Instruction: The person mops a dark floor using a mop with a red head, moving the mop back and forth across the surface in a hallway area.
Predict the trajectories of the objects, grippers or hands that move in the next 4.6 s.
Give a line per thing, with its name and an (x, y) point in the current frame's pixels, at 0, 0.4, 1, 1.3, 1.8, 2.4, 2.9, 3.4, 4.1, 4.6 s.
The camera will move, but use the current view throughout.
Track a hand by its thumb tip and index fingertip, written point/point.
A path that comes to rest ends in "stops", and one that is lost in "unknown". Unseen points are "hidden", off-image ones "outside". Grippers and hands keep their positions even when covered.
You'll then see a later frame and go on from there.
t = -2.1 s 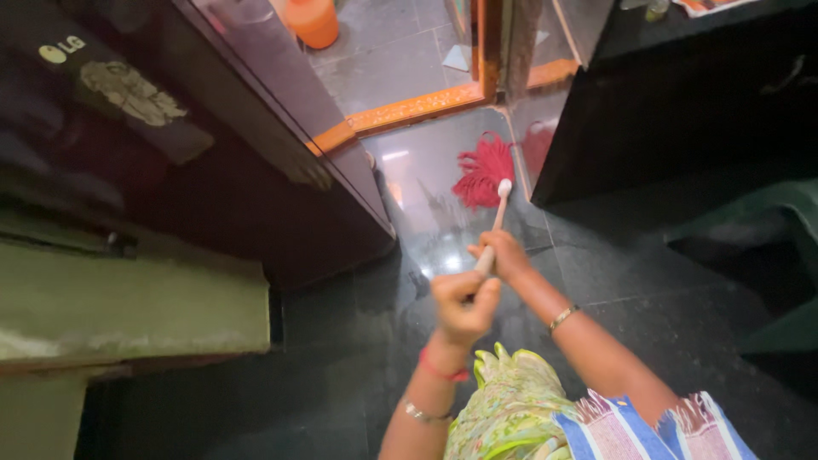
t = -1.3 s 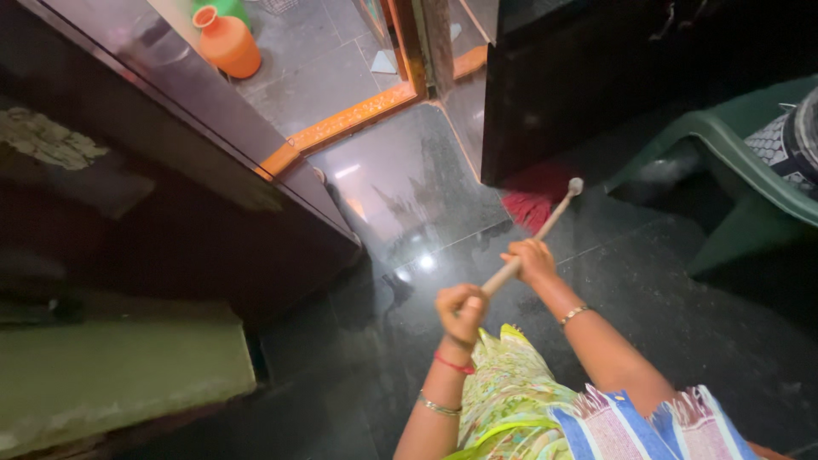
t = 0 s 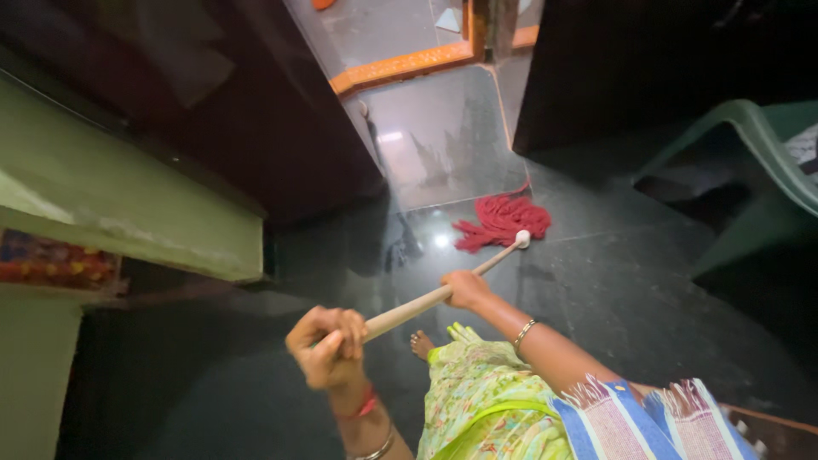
red string mop with wooden handle: (521, 239) (631, 268) (412, 271) (244, 286) (244, 320) (463, 337) (204, 371) (93, 451) outside outside
left hand: (335, 334)/(338, 338) (491, 338)/(489, 337) outside outside outside (328, 421)/(337, 428) outside outside outside outside
right hand: (448, 300)/(448, 293) (541, 296)/(552, 301) (408, 313)/(418, 320) (296, 350)/(305, 348) (265, 389)/(263, 385) (430, 353)/(445, 358) (261, 415)/(274, 410) outside (377, 445)/(392, 443) outside

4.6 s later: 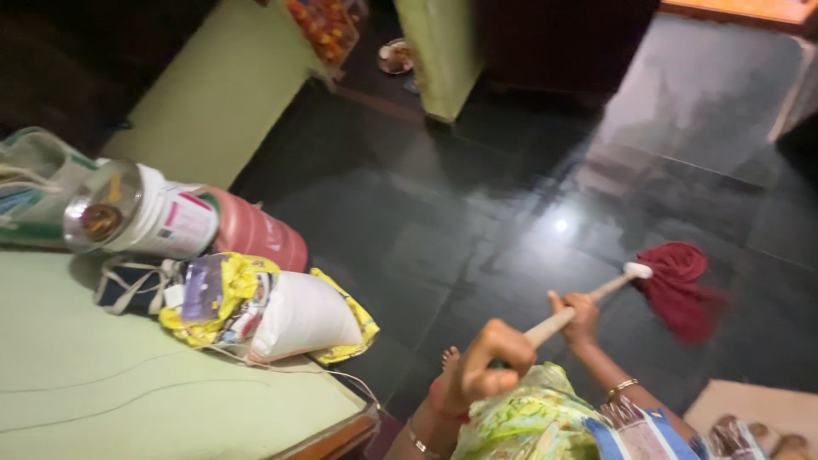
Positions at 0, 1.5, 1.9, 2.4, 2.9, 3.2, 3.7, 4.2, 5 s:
red string mop with wooden handle: (636, 271) (697, 385) (621, 356) (358, 327) (379, 209) (391, 232) (424, 164) (468, 76) (549, 58)
left hand: (507, 382)/(517, 371) (546, 364)/(552, 372) (468, 452)/(466, 440) outside (401, 387)/(383, 388) (283, 345)/(281, 352) (384, 244)/(372, 248) (434, 178)/(426, 188) (502, 156)/(493, 164)
right hand: (548, 294)/(564, 309) (595, 360)/(600, 354) (535, 350)/(548, 357) (348, 378)/(358, 373) (410, 298)/(415, 288) (364, 299)/(371, 287) (408, 218)/(425, 227) (435, 174)/(449, 170) (499, 154)/(509, 155)

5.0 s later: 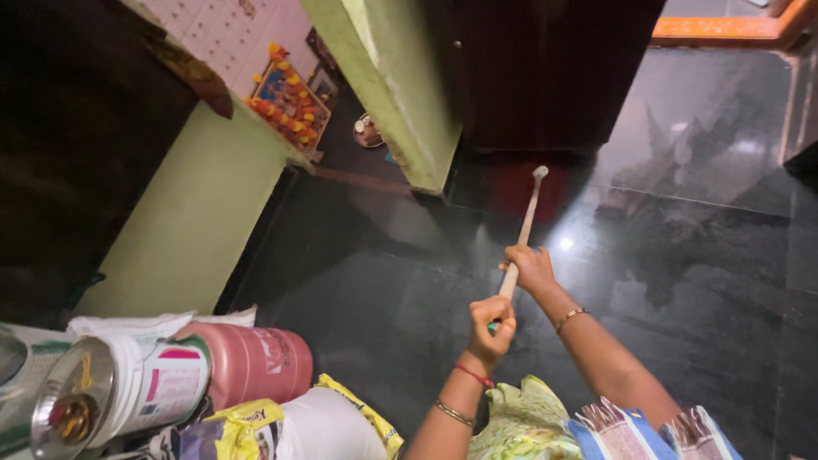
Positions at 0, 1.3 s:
red string mop with wooden handle: (539, 174) (528, 283)
left hand: (511, 321)/(501, 326) (407, 369)/(397, 376)
right hand: (499, 266)/(510, 266) (459, 326)/(475, 328)

